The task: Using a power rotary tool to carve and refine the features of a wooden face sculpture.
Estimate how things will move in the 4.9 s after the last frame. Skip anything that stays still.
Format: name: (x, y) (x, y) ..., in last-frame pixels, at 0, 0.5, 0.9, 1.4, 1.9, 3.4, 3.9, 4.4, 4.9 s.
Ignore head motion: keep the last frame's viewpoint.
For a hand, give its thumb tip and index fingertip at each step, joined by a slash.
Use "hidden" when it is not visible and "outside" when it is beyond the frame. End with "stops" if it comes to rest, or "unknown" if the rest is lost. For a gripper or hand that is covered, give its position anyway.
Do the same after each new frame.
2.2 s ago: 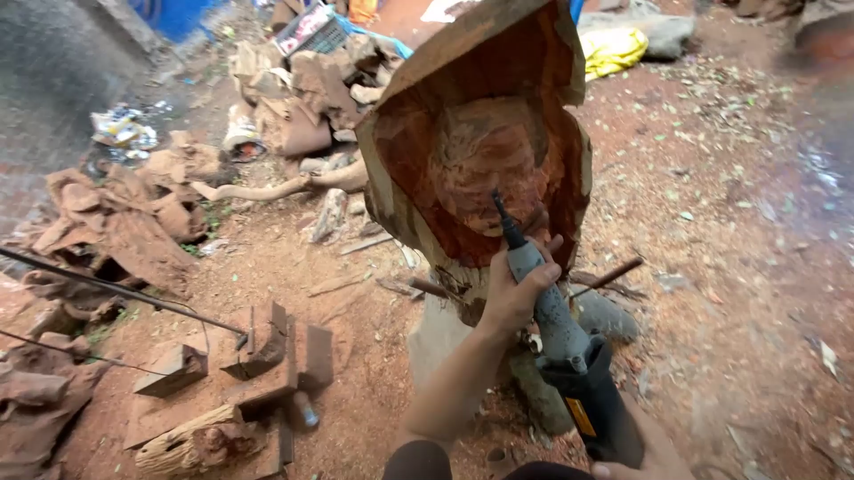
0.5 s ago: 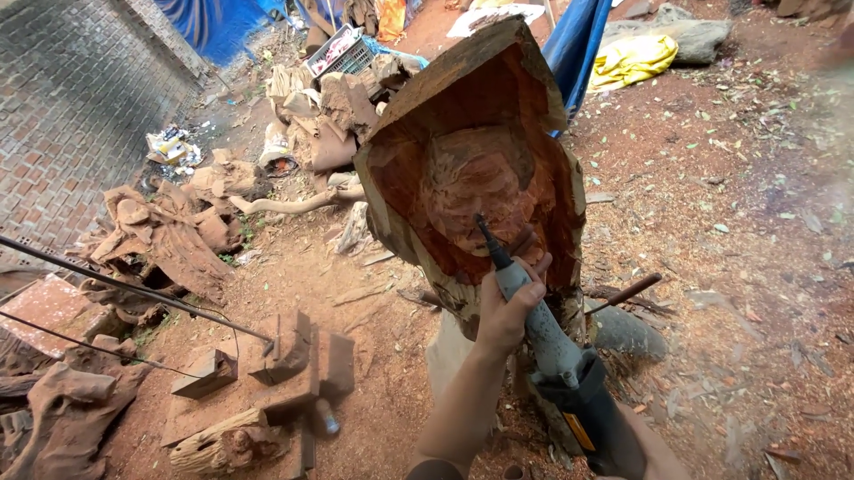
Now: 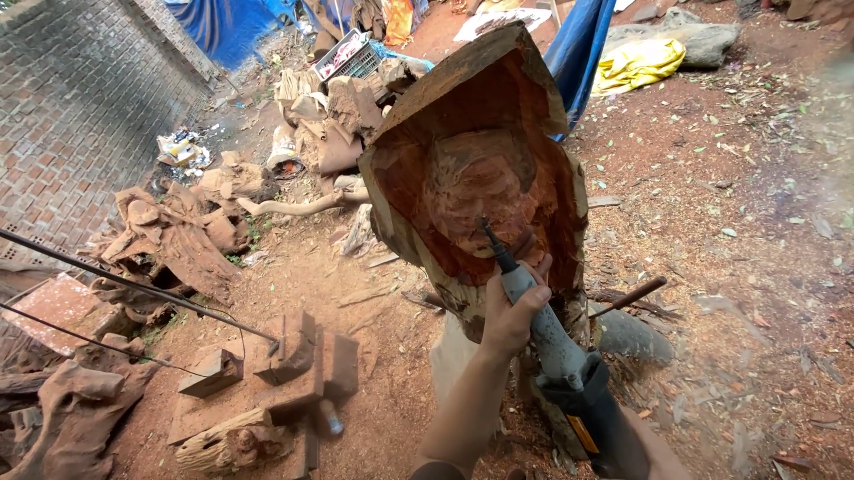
grey and black rotary tool: (559, 357) (557, 353) (562, 354) (565, 353) (562, 355) (567, 353) (578, 343) (590, 340) (588, 346)
left hand: (545, 279)/(542, 294) (545, 283)/(541, 291) (551, 284)/(547, 291) (552, 279)/(544, 277) (551, 282)/(545, 287) (552, 280)/(543, 288) (561, 265)/(541, 277) (567, 266)/(539, 254) (564, 275)/(525, 240)

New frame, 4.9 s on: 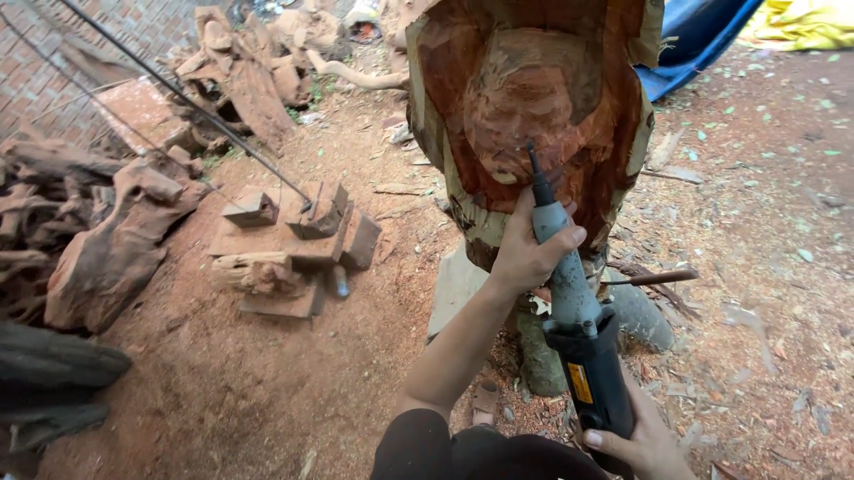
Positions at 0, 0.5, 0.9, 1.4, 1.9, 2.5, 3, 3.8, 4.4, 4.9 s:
grey and black rotary tool: (575, 307) (535, 307) (521, 304) (513, 302) (508, 297) (513, 298) (505, 299) (481, 301) (483, 294) (485, 301)
left hand: (579, 230)/(559, 181) (545, 232)/(540, 238) (531, 236)/(530, 238) (519, 226)/(525, 229) (519, 219)/(523, 222) (520, 223)/(525, 223) (515, 221)/(517, 224) (504, 229)/(503, 233) (503, 224)/(504, 225) (506, 230)/(509, 233)
right hand: (584, 428)/(600, 353) (521, 417)/(562, 362) (493, 408)/(540, 360) (490, 410)/(544, 364) (477, 407)/(531, 360) (485, 413)/(537, 364) (479, 418)/(528, 361) (441, 407)/(496, 354) (446, 401)/(497, 349) (449, 397)/(496, 354)

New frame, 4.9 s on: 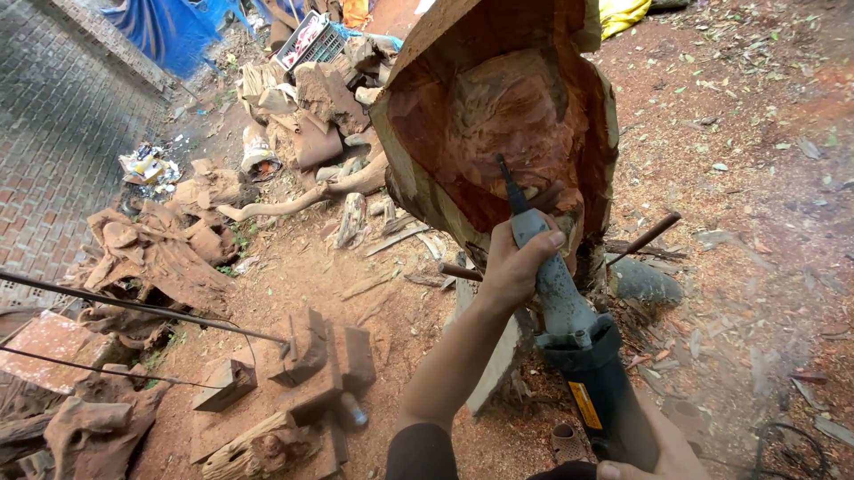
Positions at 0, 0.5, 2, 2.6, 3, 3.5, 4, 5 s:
grey and black rotary tool: (570, 319) (569, 320) (592, 302) (594, 304) (592, 309) (595, 312) (594, 309) (610, 299)
left hand: (561, 236)/(558, 240) (562, 237)/(560, 241) (579, 217)/(570, 223) (581, 219)/(573, 227) (580, 225)/(574, 231) (582, 231)/(576, 236) (579, 226)/(575, 232) (588, 215)/(583, 219)
right hand: (598, 444)/(598, 372) (600, 447)/(602, 369) (647, 426)/(621, 352) (645, 425)/(627, 353) (644, 430)/(626, 354) (644, 428)/(627, 352) (645, 424)/(626, 351) (670, 410)/(642, 337)

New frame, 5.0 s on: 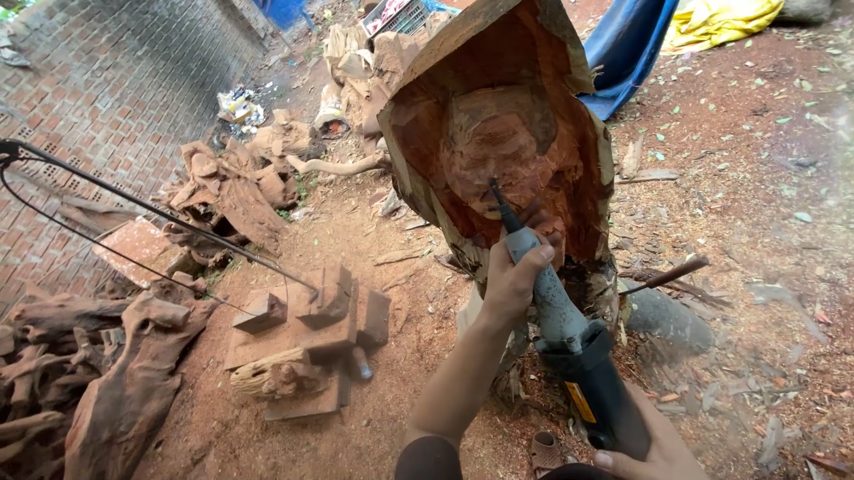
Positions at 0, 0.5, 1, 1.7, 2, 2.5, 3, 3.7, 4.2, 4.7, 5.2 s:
grey and black rotary tool: (564, 328) (580, 326) (584, 315) (590, 303) (591, 303) (586, 306) (584, 308) (586, 307) (587, 304) (585, 303) (581, 309)
left hand: (550, 247)/(549, 250) (568, 241)/(552, 205) (575, 233)/(552, 203) (578, 223)/(554, 212) (584, 227)/(550, 203) (581, 230)/(551, 203) stops
right hand: (594, 442)/(601, 371) (609, 447)/(615, 379) (622, 441)/(615, 373) (641, 427)/(618, 363) (643, 430)/(620, 369) (634, 423)/(616, 364) (634, 422)/(614, 362) (637, 417)/(613, 354) (635, 414)/(612, 352) (634, 413)/(613, 357) (619, 422)/(607, 356)

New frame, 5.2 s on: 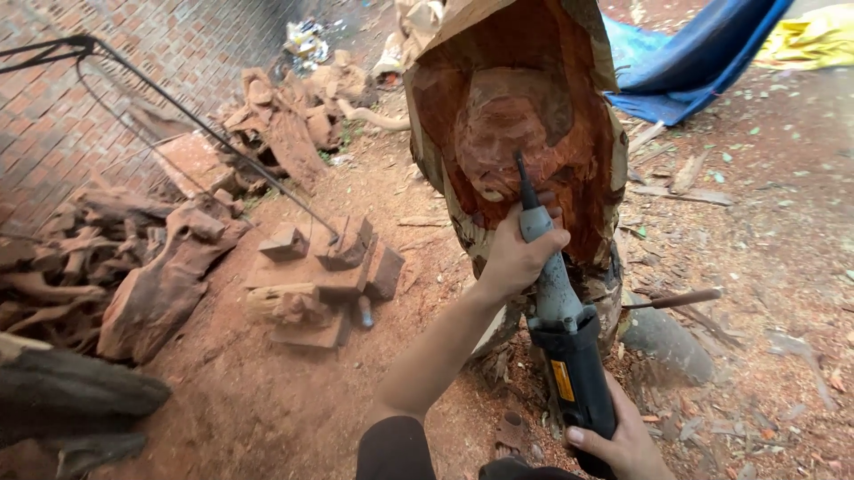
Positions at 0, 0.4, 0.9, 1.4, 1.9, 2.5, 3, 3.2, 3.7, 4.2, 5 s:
grey and black rotary tool: (559, 305) (524, 330) (499, 310) (490, 306) (503, 310) (530, 313) (538, 307) (542, 305) (546, 311) (552, 306) (555, 310)
left hand: (567, 232)/(554, 201) (526, 254)/(523, 257) (504, 236)/(494, 243) (507, 237)/(505, 241) (514, 241)/(513, 242) (541, 242)/(540, 242) (546, 233)/(541, 237) (549, 233)/(535, 240) (554, 238)/(550, 201) (561, 232)/(550, 198) (565, 237)/(545, 198)
right hand: (566, 417)/(579, 357) (521, 425)/(561, 376) (486, 403)/(532, 364) (464, 393)/(505, 359) (492, 399)/(529, 362) (513, 407)/(551, 364) (530, 412)/(561, 359) (535, 416)/(562, 363) (539, 425)/(566, 368) (552, 424)/(568, 365) (562, 431)/(567, 371)

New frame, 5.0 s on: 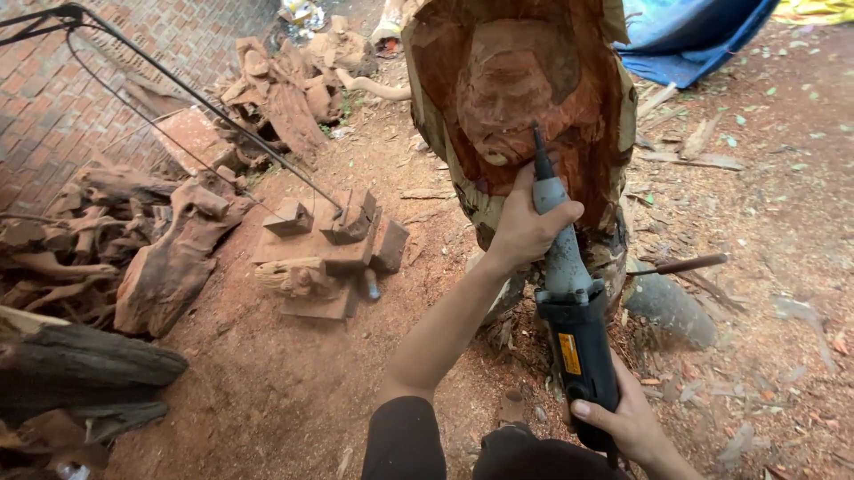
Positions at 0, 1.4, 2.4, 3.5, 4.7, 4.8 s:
grey and black rotary tool: (567, 280) (526, 285) (511, 285) (503, 280) (492, 283) (492, 284)
left hand: (579, 204)/(559, 164) (534, 222)/(533, 222) (515, 216)/(512, 220) (515, 207)/(515, 207) (499, 211)/(496, 210) (500, 210)/(497, 212)
right hand: (572, 399)/(577, 341) (499, 381)/(550, 345) (502, 395)/(531, 347) (484, 392)/(518, 339) stops

